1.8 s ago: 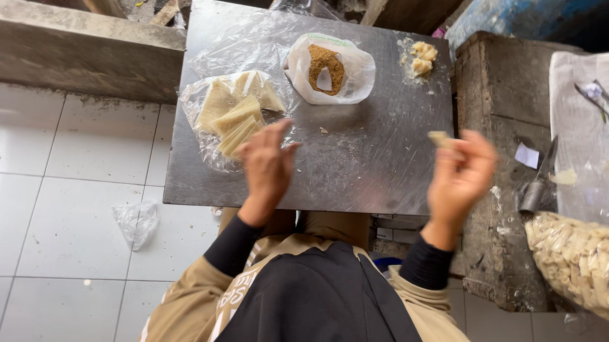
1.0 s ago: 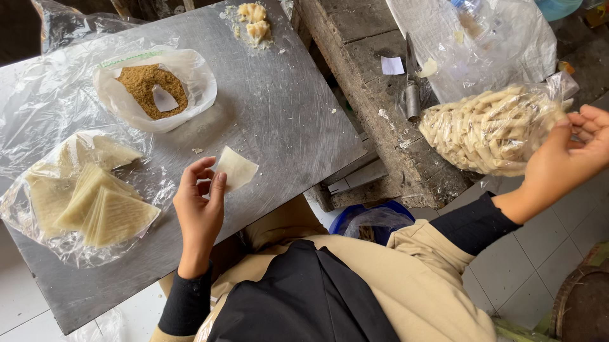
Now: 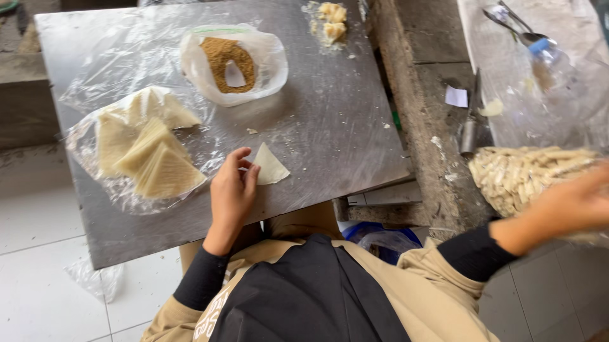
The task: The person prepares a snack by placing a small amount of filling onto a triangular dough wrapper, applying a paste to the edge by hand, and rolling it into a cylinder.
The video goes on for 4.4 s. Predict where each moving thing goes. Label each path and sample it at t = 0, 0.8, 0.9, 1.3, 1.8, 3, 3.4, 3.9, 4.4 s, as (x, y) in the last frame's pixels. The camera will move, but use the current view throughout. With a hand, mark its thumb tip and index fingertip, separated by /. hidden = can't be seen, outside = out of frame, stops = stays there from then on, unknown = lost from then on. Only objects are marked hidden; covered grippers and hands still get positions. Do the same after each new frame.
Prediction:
small white scoop: (234, 75) (234, 75) (234, 75) (234, 75) (234, 75) hidden (229, 61) (259, 142) (255, 172)
left hand: (256, 167)/(246, 151) (246, 170)/(235, 151) (244, 168)/(233, 149) (244, 171)/(233, 152) (244, 172)/(234, 153) (244, 175)/(232, 155) (244, 176)/(230, 155) stops
right hand: (590, 169)/(583, 168) (342, 70)/(323, 58) (317, 111)/(301, 108) (276, 153)/(254, 147) (273, 158)/(251, 149) (217, 59)/(212, 49) (228, 59)/(229, 49) (259, 131)/(257, 120) (261, 171)/(253, 162)

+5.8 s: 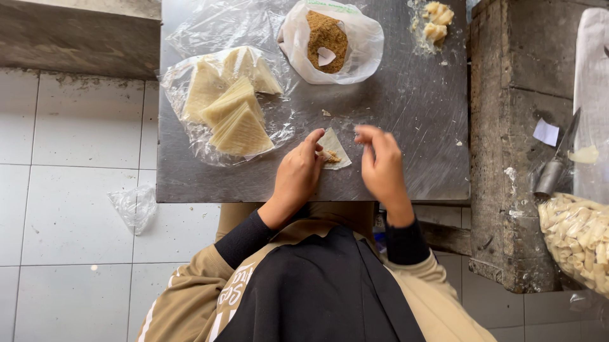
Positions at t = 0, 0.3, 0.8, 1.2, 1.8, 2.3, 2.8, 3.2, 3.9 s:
left hand: (322, 157)/(319, 130) (327, 157)/(325, 130) (327, 157)/(325, 128) (325, 165)/(333, 141) (327, 165)/(332, 142) (328, 148)/(325, 127) (326, 150)/(329, 137) stops
right hand: (368, 144)/(359, 127) (356, 161)/(355, 146) (337, 152)/(335, 137) (336, 155)/(338, 133) (336, 155)/(344, 128) (335, 150)/(343, 125) (336, 151)/(344, 129) stops

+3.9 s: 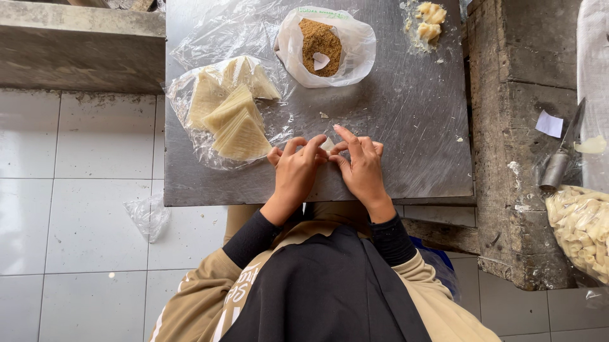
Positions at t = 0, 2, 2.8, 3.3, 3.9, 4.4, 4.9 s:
triangular dough wrapper: hidden (364, 130) (313, 144) (350, 164) (342, 140) (335, 143) (335, 143)
thin stack of triangular dough wrappers: hidden hidden (349, 134) (435, 133) (413, 139) stops
left hand: (319, 154)/(322, 135) (339, 113)/(332, 92) (296, 135)/(290, 122) (337, 144)/(331, 126) (326, 138)/(314, 117) (321, 149)/(314, 131) (319, 151)/(318, 135)
right hand: (330, 156)/(337, 128) outside (363, 130)/(378, 109) (446, 134)/(458, 112) (340, 144)/(357, 119) (441, 78)/(433, 53) (442, 53)/(432, 43)

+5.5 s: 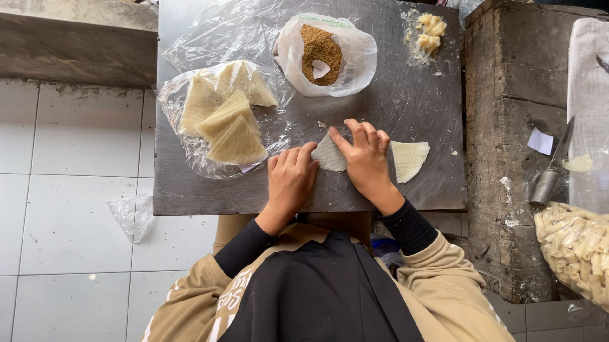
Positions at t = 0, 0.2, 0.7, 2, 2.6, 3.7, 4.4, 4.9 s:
small white scoop: (321, 69) (321, 69) (321, 69) hidden (328, 57) (328, 160) (333, 77) (327, 73)
left hand: (316, 163)/(313, 144) (316, 162)/(313, 144) (316, 162)/(314, 144) (314, 162)/(313, 143) (314, 162)/(310, 142) (316, 162)/(312, 140) (323, 162)/(322, 139) (329, 156)/(333, 139)
right hand: (348, 144)/(333, 132) (349, 144)/(335, 129) (360, 87)/(350, 78) (332, 53)/(325, 33) (334, 50)/(340, 32) (332, 155)/(329, 144) (342, 68)/(349, 50) (353, 165)/(357, 147)

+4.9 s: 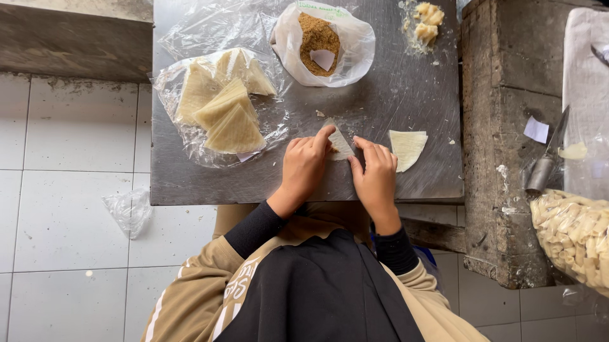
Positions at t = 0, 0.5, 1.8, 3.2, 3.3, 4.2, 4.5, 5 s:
triangular dough wrapper: (338, 143) (338, 143) (330, 132) (329, 138) (328, 140) (328, 146) (325, 153) (358, 144)
left hand: (327, 145)/(331, 128) (328, 146)/(333, 127) (324, 143)/(325, 123) (325, 144)/(320, 126) (324, 145)/(320, 125) (320, 150)/(324, 135) (322, 148)/(314, 125) (351, 139)/(347, 108)
right hand: (351, 154)/(355, 136) (345, 150)/(351, 131) (333, 147)/(338, 116) (331, 145)/(337, 119) (332, 146)/(340, 116) (331, 150)/(338, 128) (326, 145)/(339, 123) (367, 147)/(370, 128)

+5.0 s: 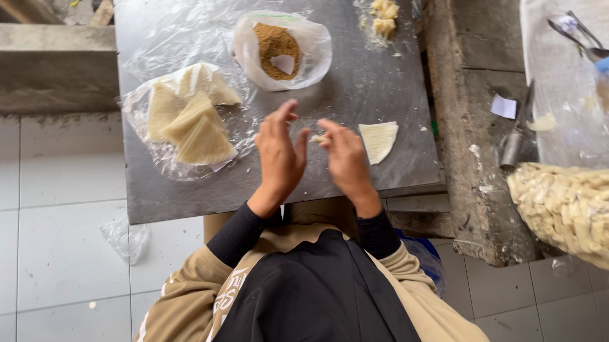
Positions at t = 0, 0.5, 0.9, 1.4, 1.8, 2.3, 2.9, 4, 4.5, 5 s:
small white scoop: (283, 64) (283, 64) (283, 64) (283, 64) (283, 64) (283, 64) (283, 64) (270, 72) (278, 65) (287, 58)
triangular dough wrapper: (319, 140) outside hidden hidden hidden hidden hidden hidden hidden hidden
triangular dough wrapper: hidden hidden (387, 145) (296, 154) (309, 132) (298, 150) stops
left hand: (310, 136)/(299, 107) (385, 155)/(398, 140) (362, 152)/(374, 139) (287, 144)/(297, 121) (290, 137)/(298, 113) (287, 156)/(279, 135) (288, 157)/(280, 138) (285, 157)/(277, 139) (290, 163)/(278, 140) (289, 163)/(276, 141)
right hand: (328, 142)/(327, 123) outside (456, 100)/(456, 82) (382, 47)/(367, 38) (377, 71)/(366, 59) (312, 137)/(297, 126) (320, 111)/(308, 105) (272, 55)/(261, 40) (273, 58)/(262, 38) (283, 51)/(288, 26)

